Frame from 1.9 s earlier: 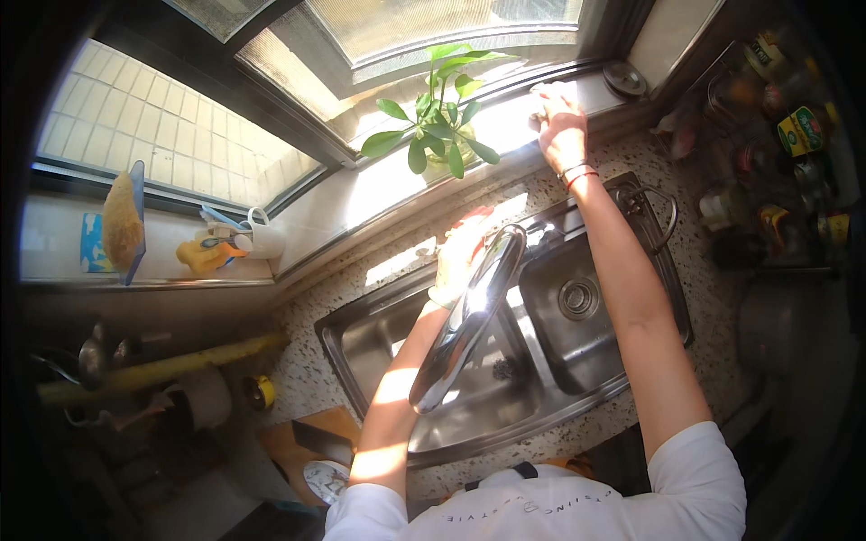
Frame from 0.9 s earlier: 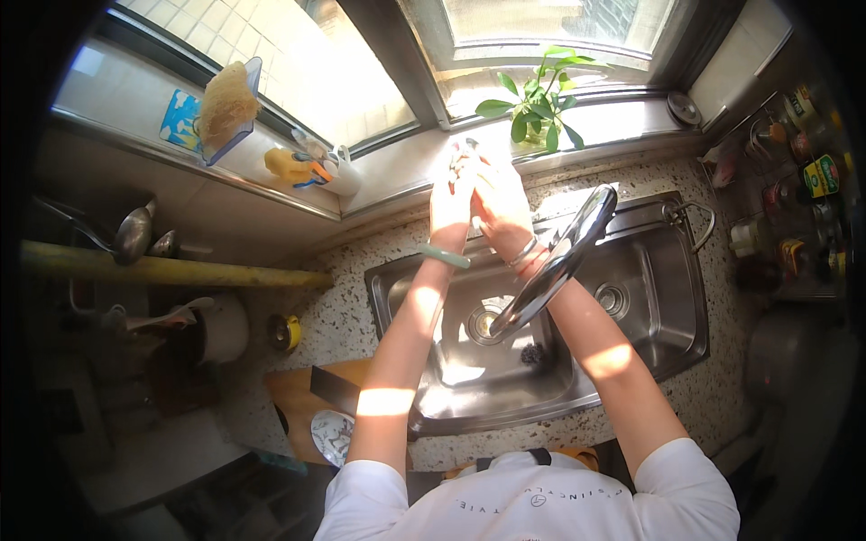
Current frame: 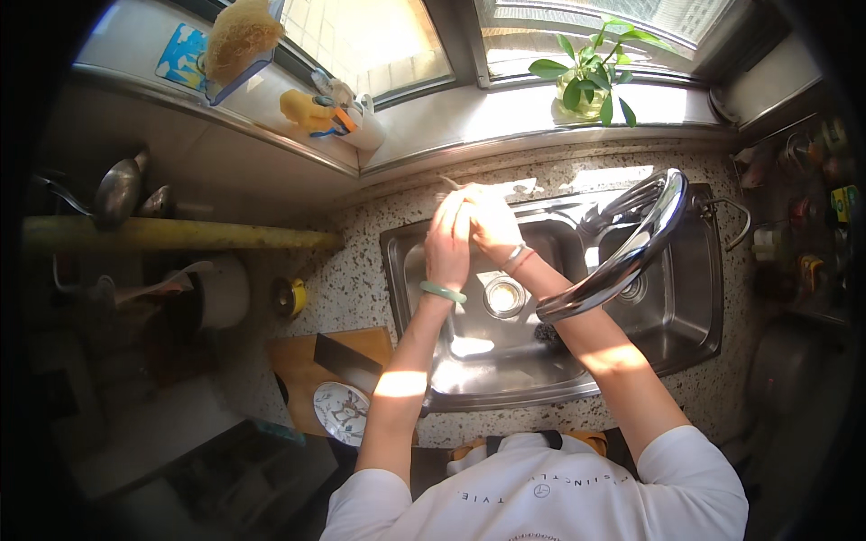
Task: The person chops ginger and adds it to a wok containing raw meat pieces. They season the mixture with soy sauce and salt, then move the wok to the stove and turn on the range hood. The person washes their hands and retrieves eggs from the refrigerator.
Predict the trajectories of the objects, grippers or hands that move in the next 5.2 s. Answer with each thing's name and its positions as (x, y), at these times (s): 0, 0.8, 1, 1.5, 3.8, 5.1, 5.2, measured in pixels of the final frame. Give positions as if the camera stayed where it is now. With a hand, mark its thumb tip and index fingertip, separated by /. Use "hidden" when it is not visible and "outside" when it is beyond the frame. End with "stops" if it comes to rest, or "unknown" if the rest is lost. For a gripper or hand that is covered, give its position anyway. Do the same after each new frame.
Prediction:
light green dishcloth: (460, 191) (471, 215) (537, 215) (473, 226) (539, 369) (513, 306) (513, 312)
left hand: (466, 213)/(460, 194) (517, 233)/(502, 207) (574, 264)/(563, 237) (506, 252)/(488, 228) (552, 373)/(561, 388) (529, 321)/(516, 310) (528, 322)/(515, 311)
right hand: (465, 216)/(457, 210) (481, 230)/(479, 203) (537, 250)/(540, 223) (464, 262)/(462, 240) (560, 373)/(528, 324) (524, 273)/(509, 280) (528, 292)/(517, 289)

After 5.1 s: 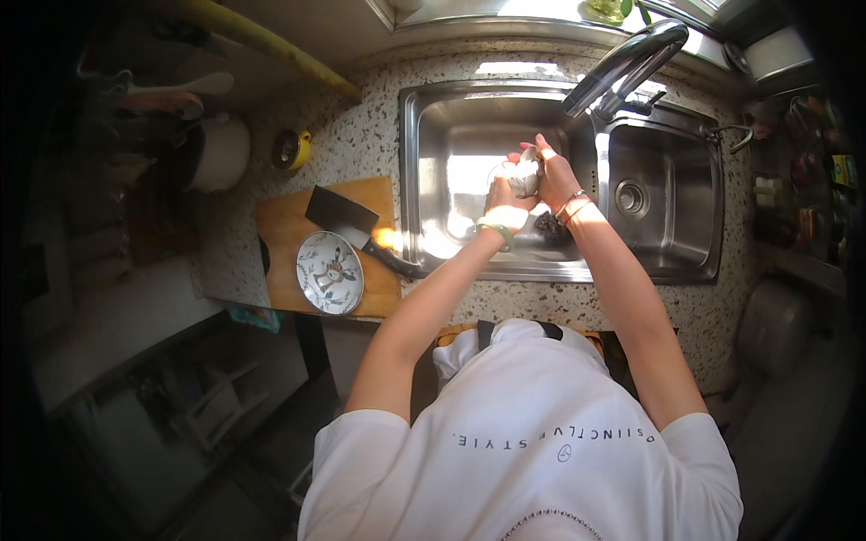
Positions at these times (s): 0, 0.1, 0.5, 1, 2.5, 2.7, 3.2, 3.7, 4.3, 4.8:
light green dishcloth: (522, 173) (522, 177) (535, 190) (523, 223) (563, 228) (564, 242) (534, 247) (497, 222) (552, 222) (605, 237)
left hand: (537, 190)/(524, 179) (537, 187)/(523, 178) (483, 173)/(493, 170) (508, 183)/(510, 172) (514, 209)/(519, 198) (542, 239)/(543, 212) (525, 233)/(523, 209) (485, 225)/(478, 201) (490, 202)/(474, 176) (547, 251)/(547, 235)
right hand: (537, 140)/(521, 148) (540, 155)/(528, 156) (576, 178)/(569, 180) (542, 208)/(542, 218) (622, 206)/(611, 198) (616, 200)/(610, 193) (553, 240)/(560, 233) (552, 198)/(558, 172) (619, 208)/(613, 206) (653, 259)/(657, 252)

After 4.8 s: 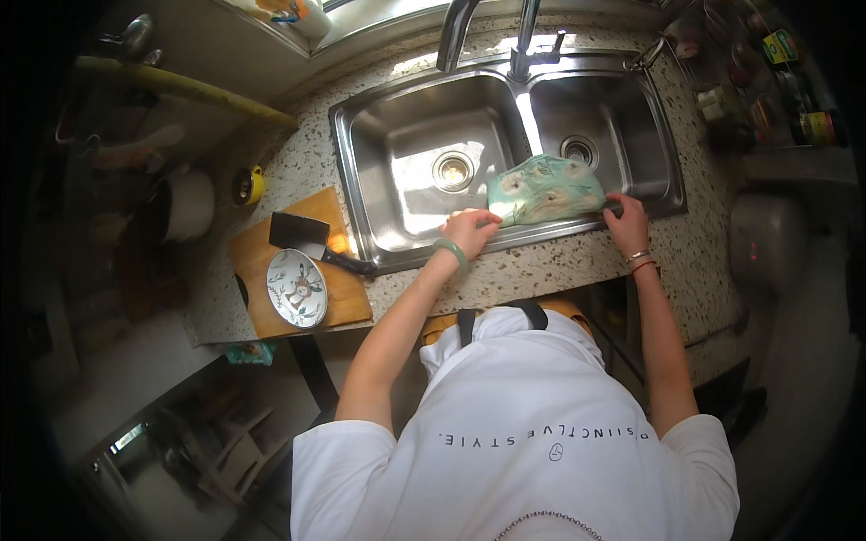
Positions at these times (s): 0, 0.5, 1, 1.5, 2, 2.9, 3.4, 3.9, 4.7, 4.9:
dark steel wool scrubber: (500, 199) (500, 199) (500, 199) (491, 191) (482, 184) hidden hidden hidden hidden hidden
left hand: (495, 222)/(492, 207) (537, 213)/(530, 199) (524, 224)/(516, 209) (468, 231)/(462, 227) (471, 225)/(470, 223) (449, 202)/(438, 185) (350, 231)/(380, 200) (255, 388)/(250, 359) (241, 470)/(232, 455) (233, 466)/(226, 453)
right hand: (608, 202)/(611, 195) (532, 192)/(554, 166) (540, 194)/(556, 165) (478, 198)/(482, 196) (471, 188)/(476, 187) (468, 175)/(475, 175) (451, 157)/(413, 163) (273, 302)/(256, 316) (212, 430)/(216, 440) (204, 428)/(207, 438)

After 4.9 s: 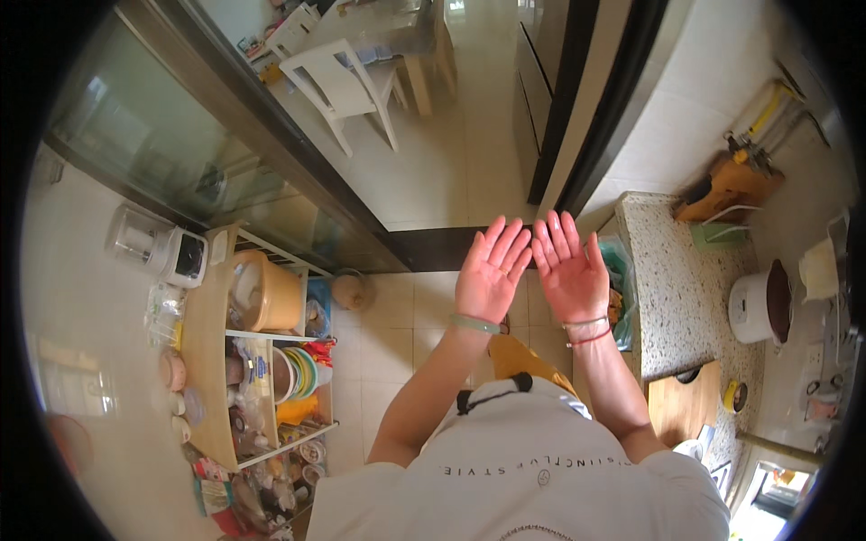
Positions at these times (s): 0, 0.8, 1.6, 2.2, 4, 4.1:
right-hinged refrigerator door: (558, 47) (558, 47) (558, 47) (630, 58) outside outside
left-hinged refrigerator door: (533, 20) (533, 20) (533, 20) (533, 20) outside outside
left hand: (479, 234)/(502, 218) (469, 66)/(483, 70) (519, 52)/(530, 58) (526, 54)/(535, 66) (537, 51)/(545, 60) (537, 54)/(545, 62)
right hand: (596, 234)/(564, 213) (527, 75)/(516, 70) (553, 82)/(547, 77) (550, 81)/(552, 81) (555, 63)/(555, 66) (556, 64)/(555, 67)

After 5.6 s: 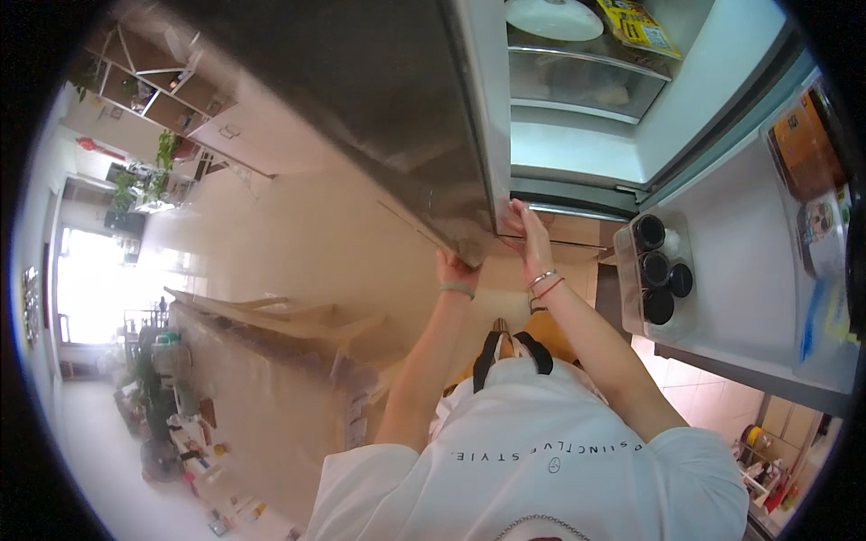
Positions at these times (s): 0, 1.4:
left-hinged refrigerator door: (386, 115) (278, 224)
left hand: (438, 244)/(458, 232) (449, 257)/(445, 244)
right hand: (526, 204)/(512, 201) (431, 214)/(434, 212)

